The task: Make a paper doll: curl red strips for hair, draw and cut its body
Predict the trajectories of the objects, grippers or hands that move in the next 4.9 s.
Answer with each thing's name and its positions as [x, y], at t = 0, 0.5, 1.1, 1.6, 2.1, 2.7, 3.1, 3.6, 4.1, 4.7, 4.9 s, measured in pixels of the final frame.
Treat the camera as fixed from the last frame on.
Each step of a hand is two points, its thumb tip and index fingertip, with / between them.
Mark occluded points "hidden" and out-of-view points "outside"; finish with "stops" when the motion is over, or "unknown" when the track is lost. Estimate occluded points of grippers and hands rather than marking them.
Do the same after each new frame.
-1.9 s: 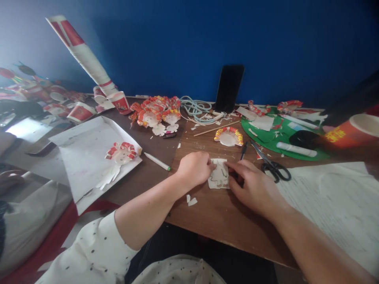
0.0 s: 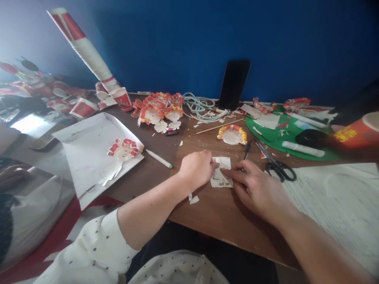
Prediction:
black pen: [248, 150] [248, 150] [248, 150] [243, 162] [271, 148] [257, 167] [254, 169] [255, 169] [254, 171] [258, 169] [260, 169]
left hand: [217, 163]/[210, 166] [216, 164]/[208, 164] [217, 175]/[217, 177] [217, 177]/[216, 176] [217, 178]/[216, 179] stops
right hand: [236, 180]/[223, 171] [234, 180]/[222, 172] [237, 179]/[223, 172] [256, 155]/[248, 154] [256, 156]/[259, 153] [237, 168]/[241, 168] [235, 170]/[237, 168] [235, 171]/[234, 166] [234, 171]/[232, 167] [236, 171]/[238, 172] [237, 172]/[239, 171]

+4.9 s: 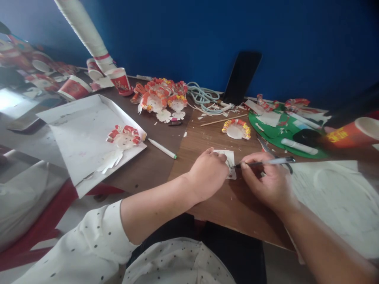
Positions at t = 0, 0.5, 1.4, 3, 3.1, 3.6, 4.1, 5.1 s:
white paper square: [229, 164] [229, 164] [229, 164] [229, 170] [221, 154] [216, 145] [220, 123] [229, 132]
white doll body cutout template: [230, 168] [228, 167] [225, 165] [202, 137] hidden hidden hidden hidden
black pen: [264, 163] [256, 167] [242, 155] [248, 160] [248, 160] [248, 160] [248, 160] hidden
black-handled scissors: [273, 155] [273, 155] [273, 155] [273, 155] [273, 155] [280, 164] [273, 154] [256, 156]
left hand: [220, 169]/[220, 171] [227, 172]/[221, 170] [227, 171]/[220, 154] [219, 156]/[220, 143] [214, 143]/[216, 140] [210, 132]/[210, 129] [220, 129]/[213, 114] [230, 141]/[224, 138]
right hand: [244, 164]/[245, 164] [258, 161]/[248, 154] [264, 157]/[259, 150] [295, 146]/[289, 141] [293, 149]/[287, 144] [274, 169]/[279, 165] [264, 135]/[259, 129] [245, 144]/[247, 133]

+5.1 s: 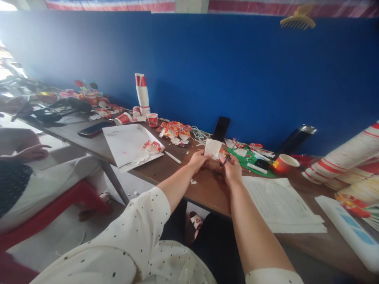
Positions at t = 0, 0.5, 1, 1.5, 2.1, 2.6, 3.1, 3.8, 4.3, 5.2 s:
white paper square: [213, 149] [202, 144] [199, 145] [200, 145] [200, 145] [202, 145] [202, 144] [201, 144] [202, 144] [196, 141]
black-handled scissors: [225, 160] [213, 160] stops
left hand: [214, 155]/[211, 155] [208, 149]/[204, 149] [206, 150]/[203, 148] [206, 149]/[203, 149] [205, 150]/[203, 149] [205, 151]/[203, 150] [205, 151]/[203, 150] [205, 150]/[202, 150] [205, 151]/[203, 150] [201, 147]/[198, 148]
right hand: [221, 156]/[224, 154] [208, 161]/[208, 160] [205, 163]/[205, 161] [205, 163]/[205, 160] [206, 162]/[206, 160] [205, 162]/[205, 159] [205, 162]/[206, 160] stops

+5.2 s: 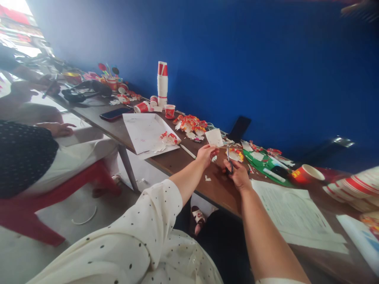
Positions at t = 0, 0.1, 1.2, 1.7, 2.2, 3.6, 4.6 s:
white paper square: [214, 138] [213, 138] [222, 127] [219, 133] [218, 134] [236, 147] [233, 150]
white doll body cutout template: [214, 159] [214, 159] [214, 159] [214, 159] [214, 159] [232, 151] [232, 153]
black-handled scissors: [229, 160] [239, 156] [239, 166] [238, 172] [239, 175] stops
left hand: [219, 145]/[216, 145] [217, 144]/[213, 145] [220, 134]/[220, 136] [217, 138]/[217, 140] [216, 139]/[216, 141] [229, 151]/[229, 154] [233, 149]/[228, 151]
right hand: [224, 160]/[224, 161] [233, 156]/[232, 158] [239, 172]/[241, 171] [245, 179]/[245, 180] [249, 170]/[250, 171] [238, 147]/[237, 152] [235, 146]/[235, 149]

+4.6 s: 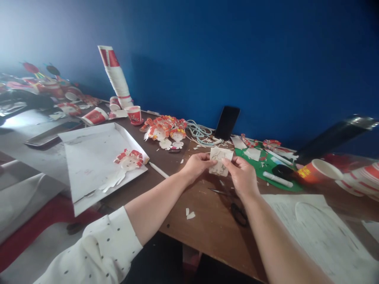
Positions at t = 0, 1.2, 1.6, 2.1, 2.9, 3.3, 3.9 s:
right hand: [223, 157]/[223, 159] [222, 158]/[222, 158] [221, 158]/[221, 157] [219, 160]/[217, 160] [213, 166]/[214, 161] stops

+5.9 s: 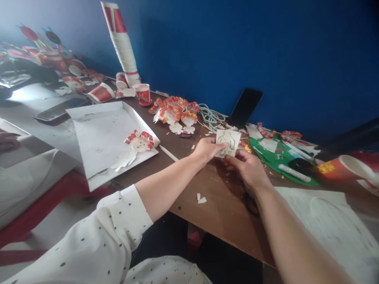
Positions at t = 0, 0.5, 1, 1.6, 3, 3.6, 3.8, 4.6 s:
white paper square: [227, 143] [230, 140] [226, 138] [221, 134] [218, 129] [213, 131] [218, 139] [225, 155]
white doll body cutout template: [227, 144] [229, 141] [226, 139] [221, 135] [218, 131] [212, 132] [218, 140] [224, 156]
black-handled scissors: [249, 199] [249, 199] [246, 187] [248, 187] [236, 159] [234, 176] [234, 179] [256, 212]
left hand: [228, 143]/[226, 145] [228, 146]/[226, 146] [228, 144]/[225, 143] [222, 138]/[220, 140] [220, 132]/[219, 134] [215, 136]/[213, 138] [218, 145]/[215, 146] [220, 160]/[216, 160]
right hand: [224, 156]/[225, 155] [227, 153]/[227, 154] [254, 198]/[250, 184] [253, 193]/[248, 180] [230, 159]/[227, 157] [242, 182]/[237, 176] [249, 188]/[241, 179] [265, 189]/[262, 187]

